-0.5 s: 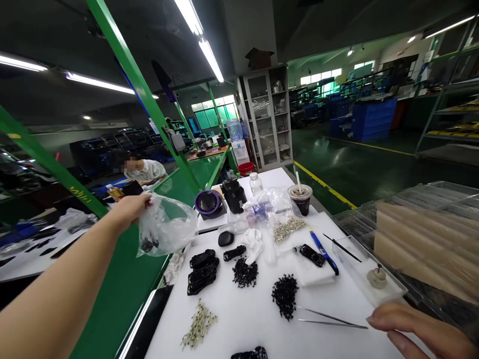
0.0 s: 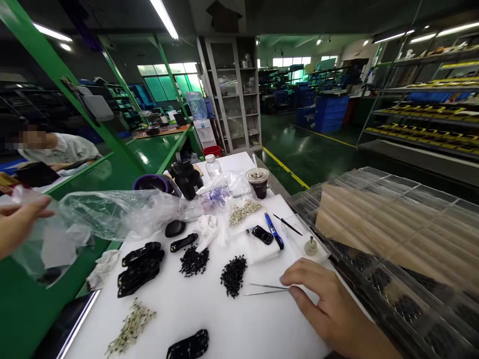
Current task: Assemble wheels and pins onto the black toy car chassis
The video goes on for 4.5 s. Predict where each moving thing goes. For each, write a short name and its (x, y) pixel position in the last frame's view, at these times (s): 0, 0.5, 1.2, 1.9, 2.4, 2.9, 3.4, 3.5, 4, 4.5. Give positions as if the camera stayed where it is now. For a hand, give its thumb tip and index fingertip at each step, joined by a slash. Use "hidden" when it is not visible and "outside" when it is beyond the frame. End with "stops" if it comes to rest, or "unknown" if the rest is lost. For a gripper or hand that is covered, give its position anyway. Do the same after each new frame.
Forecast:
red-striped zip bag of parts: hidden (104, 326) (186, 251) (169, 274) (171, 279) (187, 273) (200, 262) (198, 261) (184, 273) (188, 274)
right hand: (293, 289)/(281, 290) (205, 296)/(198, 249) (206, 251)/(203, 253) (208, 257)/(211, 247) (189, 299)/(196, 306) (192, 276)/(198, 288) (200, 268)/(210, 279) (198, 274)/(203, 287) (197, 294)/(212, 293) (207, 279)/(202, 286)

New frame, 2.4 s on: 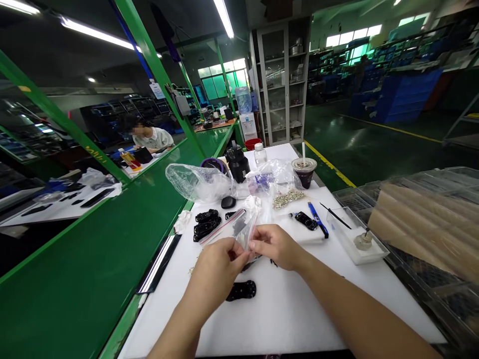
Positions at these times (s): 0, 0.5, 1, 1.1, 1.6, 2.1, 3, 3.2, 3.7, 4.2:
red-striped zip bag of parts: (236, 229) (248, 228) (255, 223) (253, 222) (244, 228) (244, 231) (229, 242) (231, 255) (233, 236) (236, 242)
left hand: (250, 250)/(240, 262) (258, 229)/(254, 247) (254, 222)/(247, 239) (245, 218)/(242, 236) (227, 221)/(228, 225) (227, 248)/(234, 243) (215, 276)/(224, 258) (220, 272)/(219, 277) (224, 253)/(233, 248) (204, 270)/(233, 269)
right hand: (249, 246)/(253, 252) (252, 230)/(254, 242) (255, 228)/(262, 238) (254, 232)/(258, 242) (254, 245)/(265, 248) (257, 240)/(253, 244) (250, 255)/(244, 255) (247, 264)/(243, 262) (249, 249)/(248, 249) (239, 257)/(240, 253)

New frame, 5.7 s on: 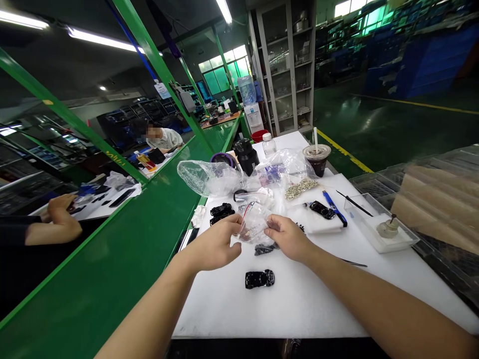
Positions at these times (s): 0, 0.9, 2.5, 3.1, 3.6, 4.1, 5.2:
red-striped zip bag of parts: (256, 225) (252, 220) (255, 228) (257, 229) (239, 207) (273, 219) (261, 221)
left hand: (239, 246)/(248, 247) (236, 294)/(246, 267) (237, 245)/(247, 246) (241, 254)/(253, 261) (219, 225)/(240, 215) (257, 216)/(264, 220) (255, 228)/(262, 228)
right hand: (265, 231)/(265, 231) (265, 230)/(268, 231) (258, 243)/(252, 226) (255, 240)/(244, 241) (267, 225)/(266, 204) (266, 222)/(263, 213) (263, 228)/(254, 224)

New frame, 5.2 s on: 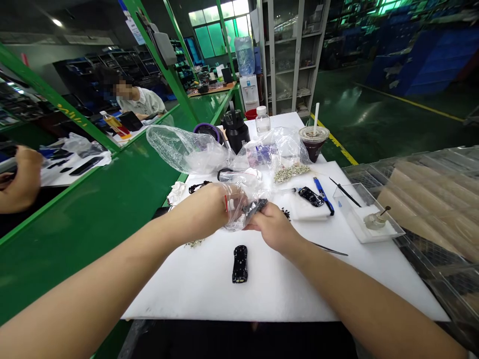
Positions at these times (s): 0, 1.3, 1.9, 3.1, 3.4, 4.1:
red-striped zip bag of parts: (243, 204) (237, 211) (247, 205) (241, 201) (237, 205) (239, 192)
tiny dark toy car part: hidden hidden hidden (211, 210) (201, 231) (236, 208)
left hand: (235, 212)/(242, 213) (219, 210)/(220, 220) (231, 202)/(229, 212) (208, 211)/(209, 205) (206, 236)/(203, 229) (238, 209)/(235, 212)
right hand: (245, 212)/(235, 208) (245, 223)/(242, 222) (250, 210)/(251, 215) (250, 201)/(251, 204) (247, 211)/(249, 201) (322, 172)/(312, 164)

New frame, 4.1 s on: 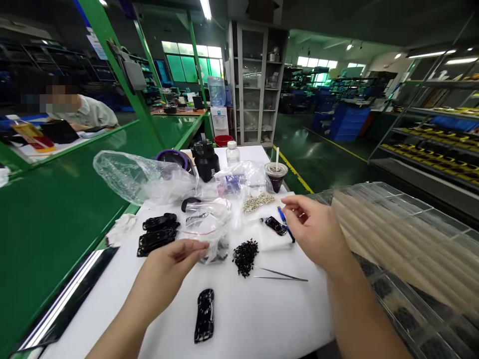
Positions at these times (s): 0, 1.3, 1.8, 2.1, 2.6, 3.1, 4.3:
black toy car chassis: (275, 225) (220, 255) (225, 248) (230, 246) (225, 251) (221, 253) (209, 264)
tiny dark toy car part: (205, 247) (211, 270) (207, 255) (206, 247) (210, 246) (208, 248) (201, 245)
left hand: (208, 249)/(204, 251) (214, 276)/(212, 278) (214, 270)/(211, 271) (203, 246)/(200, 248) (207, 251)/(208, 243) (209, 251)/(208, 248) (197, 249)/(198, 245)
right hand: (285, 210)/(277, 203) (224, 255)/(222, 227) (234, 232)/(225, 223) (238, 230)/(226, 222) (233, 234)/(221, 228) (229, 236)/(216, 230) (224, 241)/(218, 241)

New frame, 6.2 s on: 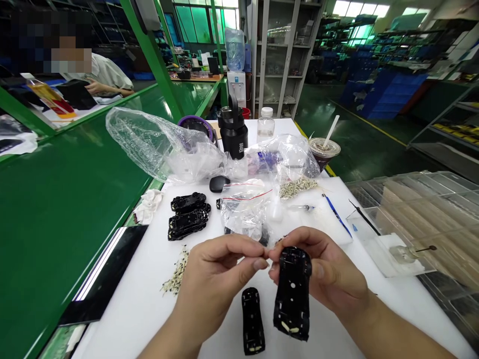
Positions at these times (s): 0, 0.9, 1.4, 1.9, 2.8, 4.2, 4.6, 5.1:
black toy car chassis: (293, 293) (288, 296) (284, 289) (292, 292) (286, 279) (293, 278) (293, 279) (297, 273)
left hand: (265, 260)/(261, 256) (268, 266)/(253, 262) (267, 258)/(250, 255) (268, 261)/(257, 255) (259, 254)/(253, 248) (262, 256)/(263, 255) (265, 254)/(263, 261) (261, 251)/(265, 251)
right hand: (313, 268)/(291, 247) (304, 274)/(285, 253) (301, 272)/(282, 249) (307, 267)/(285, 249) (298, 258)/(281, 242) (303, 254)/(283, 242) (303, 254)/(282, 242) (301, 243)/(284, 235)

